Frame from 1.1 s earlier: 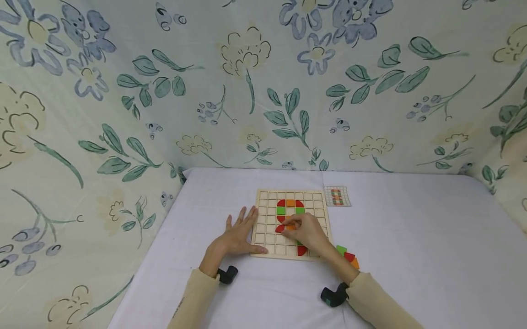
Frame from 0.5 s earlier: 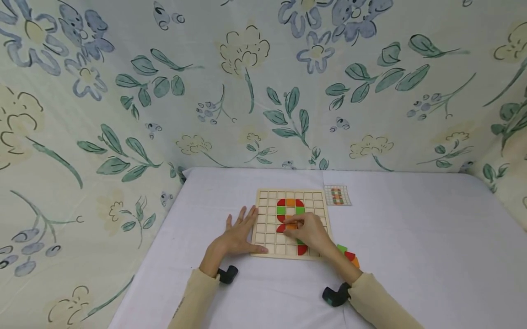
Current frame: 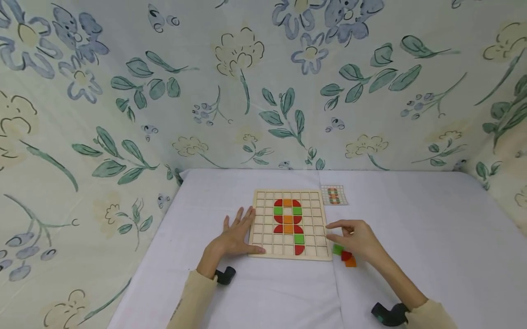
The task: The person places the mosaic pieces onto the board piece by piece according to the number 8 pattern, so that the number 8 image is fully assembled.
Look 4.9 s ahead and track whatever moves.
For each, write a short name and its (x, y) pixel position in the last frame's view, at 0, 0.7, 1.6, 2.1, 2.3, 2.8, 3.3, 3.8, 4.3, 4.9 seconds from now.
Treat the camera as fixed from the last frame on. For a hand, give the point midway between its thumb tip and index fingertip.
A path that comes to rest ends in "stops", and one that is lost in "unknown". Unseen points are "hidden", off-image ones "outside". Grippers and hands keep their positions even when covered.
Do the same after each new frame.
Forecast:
green square mosaic piece: (338, 249) (337, 249) (336, 248) (335, 246) (339, 258) (340, 251) (340, 248) (334, 241) (288, 242) (281, 239)
right hand: (331, 234) (341, 252) (344, 251) (342, 244) (339, 245) (346, 254) (348, 250) (342, 246) (293, 245) (287, 241)

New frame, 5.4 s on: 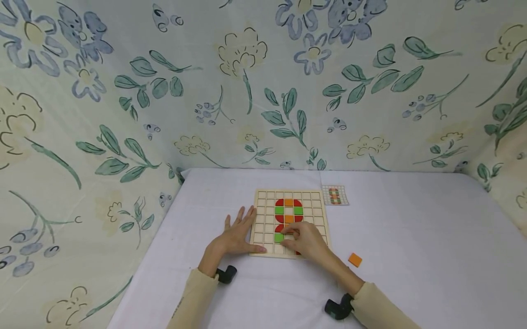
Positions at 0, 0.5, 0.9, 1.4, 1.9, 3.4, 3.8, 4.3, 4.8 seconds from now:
red quarter-circle mosaic piece: (346, 270) (346, 270) (345, 271) (344, 262) (345, 262) (280, 248) stops
right hand: (286, 240) (337, 247) (351, 270) (351, 266) (352, 266) (286, 252) (286, 251) (309, 245) (361, 256)

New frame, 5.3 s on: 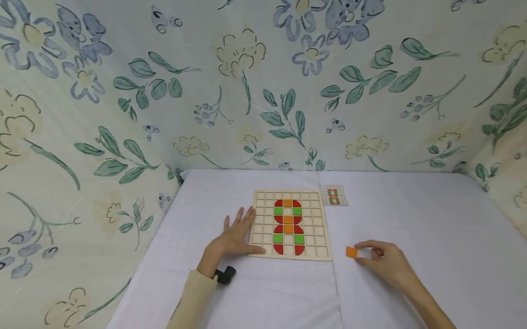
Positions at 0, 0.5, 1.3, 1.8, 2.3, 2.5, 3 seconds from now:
orange square mosaic piece: (352, 252) (347, 247) (291, 250) stops
right hand: (361, 257) (354, 251) (297, 253) stops

